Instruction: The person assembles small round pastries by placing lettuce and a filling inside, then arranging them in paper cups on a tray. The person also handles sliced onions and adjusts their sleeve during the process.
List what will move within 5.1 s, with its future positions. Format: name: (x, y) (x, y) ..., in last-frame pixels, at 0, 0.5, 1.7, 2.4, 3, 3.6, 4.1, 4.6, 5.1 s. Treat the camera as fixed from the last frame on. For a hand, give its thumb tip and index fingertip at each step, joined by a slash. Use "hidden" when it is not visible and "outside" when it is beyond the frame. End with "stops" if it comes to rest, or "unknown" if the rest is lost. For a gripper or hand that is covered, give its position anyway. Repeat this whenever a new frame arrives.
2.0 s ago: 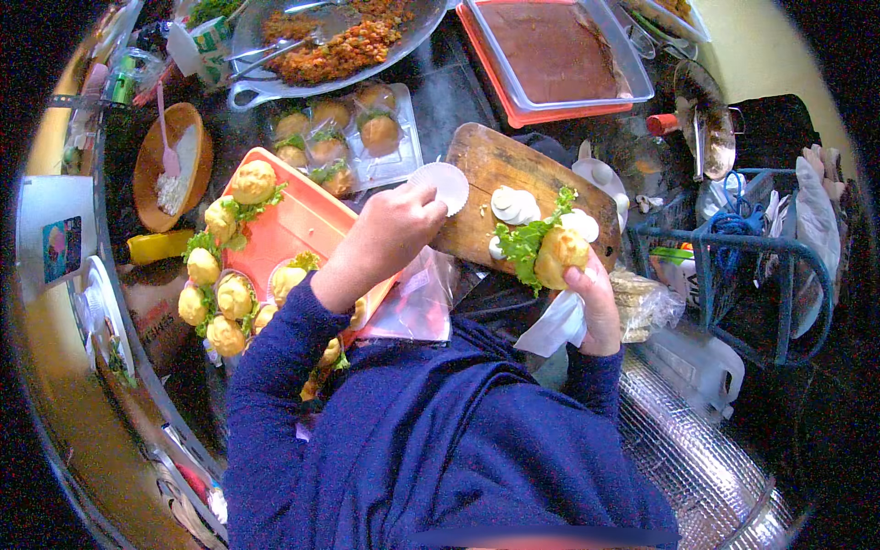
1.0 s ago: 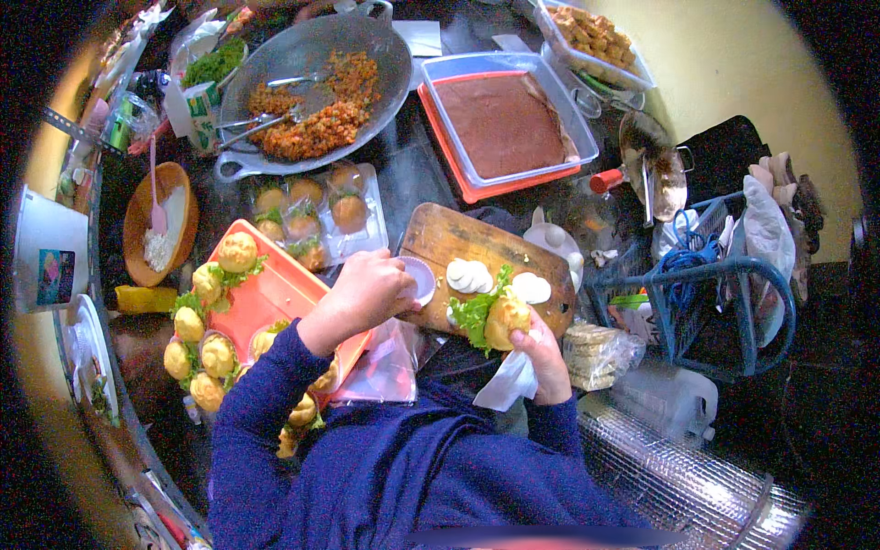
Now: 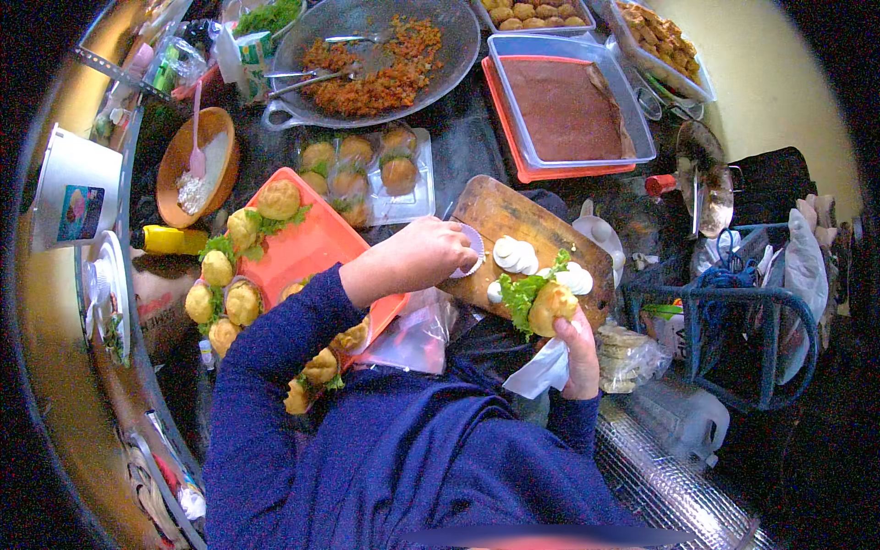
round pastry with lettuce and filling: (550, 308) (552, 307) (537, 299) (537, 297) (549, 291) (442, 277) (418, 282) (386, 283) (383, 280)
stack of white paper cups: (465, 250) (466, 248) (462, 223) (471, 202) (497, 210) stops
single white paper cup: hidden hidden hidden hidden (453, 252) hidden hidden (383, 313) hidden
white tissue: (539, 371) (539, 371) (530, 364) (530, 364) (537, 364) (456, 346) (430, 353) (406, 334) (422, 292)
left hand: (450, 269)/(458, 264) (456, 269)/(459, 261) (452, 253)/(451, 248) (458, 224)/(472, 211) (428, 284)/(433, 272) (386, 318)/(387, 305) (369, 318)/(337, 271) (365, 309)/(378, 286) (343, 290)/(377, 266)
right hand: (558, 320)/(552, 283) (562, 316)/(554, 285) (541, 312)/(541, 275) (542, 313)/(540, 276) (555, 302)/(545, 266) (441, 294)/(450, 248) (409, 302)/(423, 256) (380, 305)/(399, 260) (382, 303)/(390, 254)

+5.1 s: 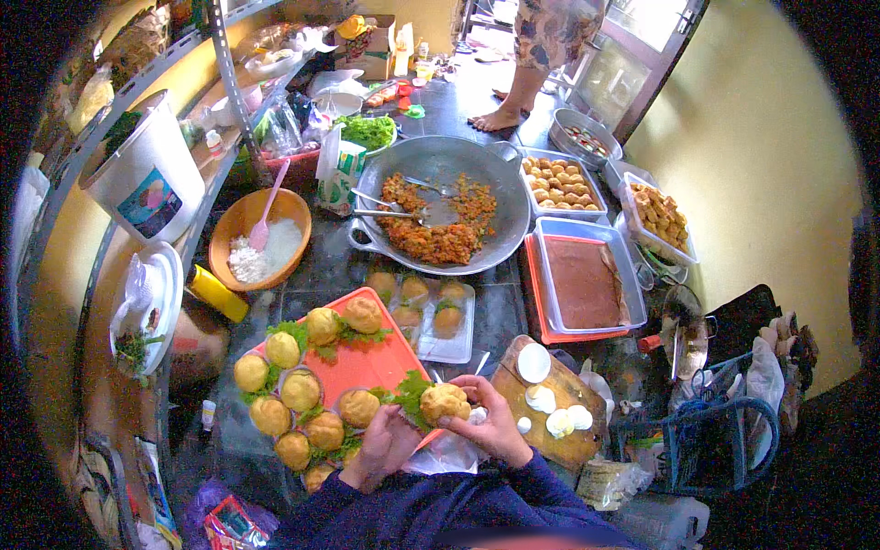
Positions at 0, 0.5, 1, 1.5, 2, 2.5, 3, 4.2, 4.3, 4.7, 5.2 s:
round pastry with lettuce and filling: (443, 403) (444, 399) (439, 403) (436, 404) (434, 404) (428, 415) (426, 403) (413, 415) (415, 415) (429, 413) (443, 409)
single white paper cup: hidden hidden hidden hidden hidden hidden hidden (417, 407) (420, 407) (431, 405) (434, 400)
white tissue: (474, 417) (475, 413) (472, 417) (465, 418) (468, 419) (464, 418) hidden (536, 458) (543, 457) (516, 444) (475, 423)
left hand: (398, 404)/(428, 391) (398, 402)/(428, 387) (395, 398)/(424, 384) (393, 396)/(418, 383) (422, 410)/(438, 394) (393, 400)/(430, 396) (422, 432)/(429, 410) (356, 397)/(401, 390) (359, 397)/(405, 391) (368, 394)/(422, 391) (395, 388)/(438, 379)
right hand: (440, 420)/(451, 383) (442, 415)/(448, 378) (440, 416)/(445, 382) (438, 417)/(445, 380) (440, 416)/(442, 378) (436, 418)/(430, 388) (428, 422)/(437, 378) (532, 424)/(539, 408) (542, 419)/(550, 406) (531, 395)/(549, 381) (448, 423)/(467, 393)

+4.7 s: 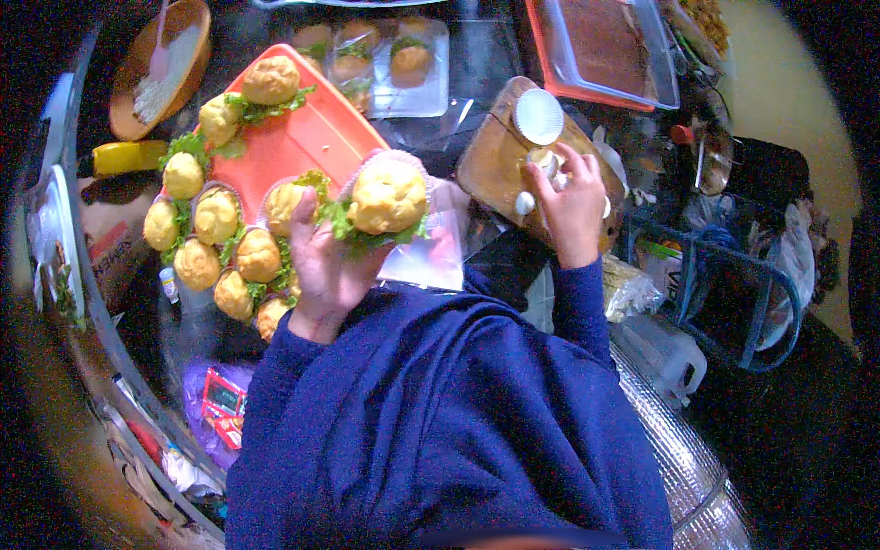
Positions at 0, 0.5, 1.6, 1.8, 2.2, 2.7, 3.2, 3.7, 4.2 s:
round pastry with lettuce and filling: (386, 197) (405, 189) (394, 200) (392, 196) (395, 202) (397, 201) (403, 197) (397, 204) (400, 209)
single white paper cup: (389, 184) (392, 176) (394, 185) (394, 182) (401, 183) (408, 185) (411, 180) stops
white tissue: (516, 238) (454, 210) (471, 230) (462, 223) (463, 223) (466, 233) (464, 233) (461, 240) (459, 248)
left hand: (295, 190)/(373, 165) (329, 170)/(395, 143) (418, 228)/(383, 156) (408, 224)/(379, 159) (424, 232)/(385, 151) (421, 220)/(392, 155) (379, 184)/(387, 150) (378, 196)/(388, 163) (377, 196)/(392, 165)
right hand: (534, 163)/(559, 147) (413, 213)/(440, 161) (433, 223)/(446, 186) (432, 221)/(441, 183) (432, 220)/(439, 184) (426, 231)/(434, 196) (431, 229)/(435, 198) (423, 236)/(427, 205) (427, 242)/(429, 206)

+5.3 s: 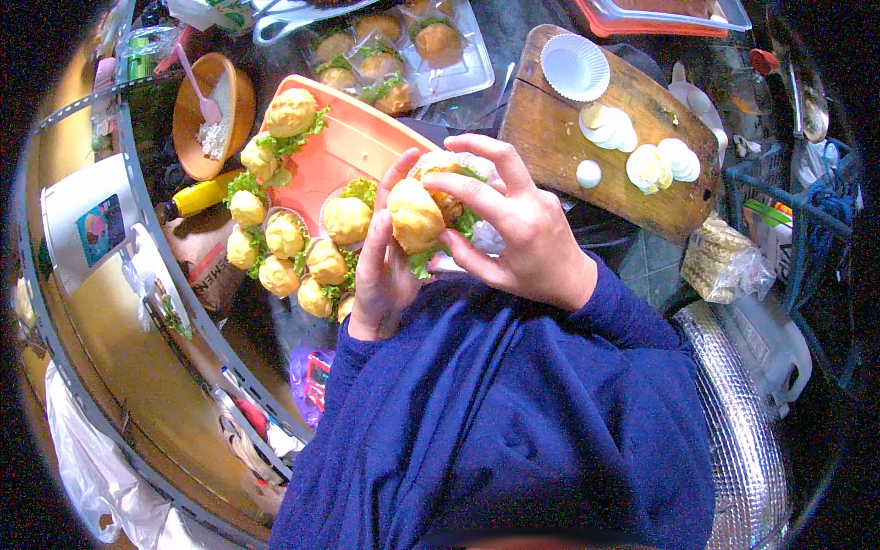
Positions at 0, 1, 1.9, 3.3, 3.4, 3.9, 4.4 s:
round pastry with lettuce and filling: (419, 212) (464, 203) (472, 188) (449, 180) (447, 181) (431, 208) (437, 202)
single white paper cup: hidden (446, 185) hidden hidden hidden (428, 184) (448, 172)
white tissue: (485, 236) (517, 252) (521, 233) (504, 230) (505, 232) (487, 259) (631, 155)
left hand: (380, 203)/(411, 154) (399, 190)/(451, 149) (429, 185)/(460, 141) (447, 223)/(443, 139) (444, 224)/(443, 142) (425, 206)/(433, 162) (395, 197)/(425, 164)
right hand: (454, 232)/(437, 183) (483, 223)/(501, 175) (482, 223)/(483, 150) (465, 187)/(449, 140) (465, 188)/(449, 143) (458, 231)/(451, 163) (596, 138)/(619, 106)

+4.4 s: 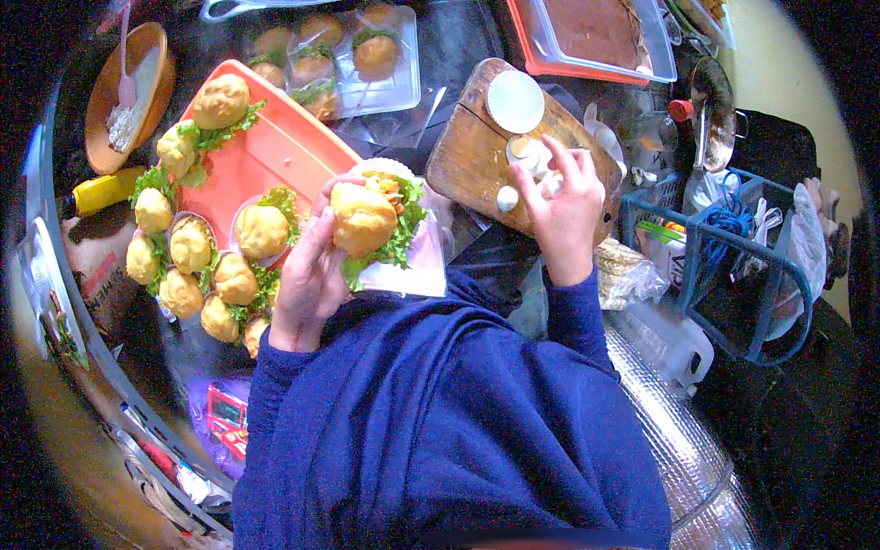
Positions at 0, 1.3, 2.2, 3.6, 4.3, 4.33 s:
round pastry with lettuce and filling: (366, 217) (350, 221) (344, 250) (336, 231) (339, 223) (338, 223)
single white paper cup: (381, 187) (367, 186) (350, 213) (345, 204) stops
white tissue: (549, 183) (532, 214) (420, 227) (415, 238) (391, 251) (391, 251)
boiled egg slice: (524, 151) (510, 169) (344, 218) (340, 195) hidden hidden
left hand: (325, 209)/(355, 177) (294, 221)/(329, 179) (297, 247)/(329, 201) (293, 223)/(317, 179) (298, 217)/(306, 171) (298, 217)/(303, 170)
right hand: (518, 166)/(544, 139) (499, 177)/(508, 164) (374, 219)/(367, 197) (386, 243)/(368, 199) (353, 257)/(368, 198) (352, 254)/(366, 196)

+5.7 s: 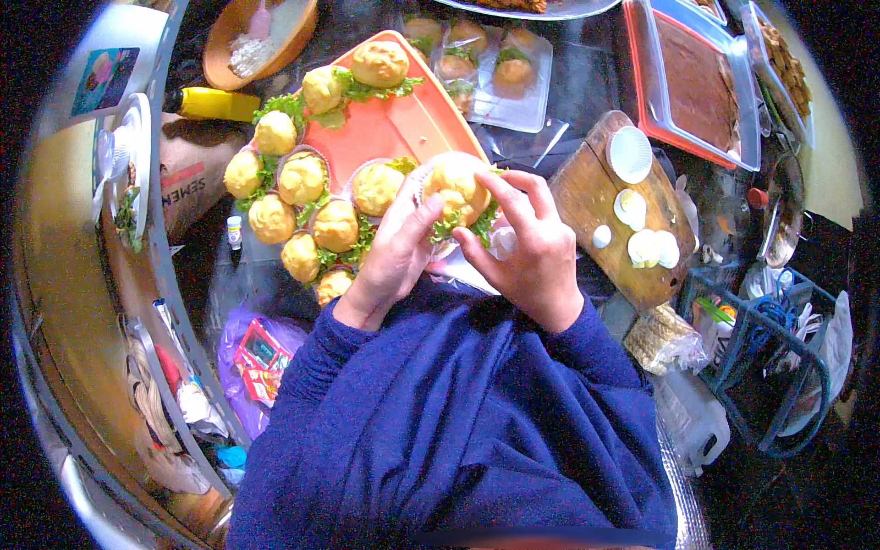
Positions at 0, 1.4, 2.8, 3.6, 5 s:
round pastry with lettuce and filling: (455, 190) (353, 139) stops
stack of white paper cups: (630, 154) (630, 154) (630, 154) (630, 154) (539, 232)
single white paper cup: (447, 186) (349, 135) (346, 142) stops
white tissue: (500, 243) (427, 191) (524, 287) (554, 301) hidden
left hand: (437, 191)/(451, 163) (307, 128)/(334, 108) (509, 251)/(511, 246) (461, 233)/(475, 207) (538, 237)/(557, 196)
right hand: (463, 232)/(484, 171) (359, 143)/(385, 112) (534, 264)/(552, 271) (562, 290)/(583, 285) (523, 264)/(530, 236)

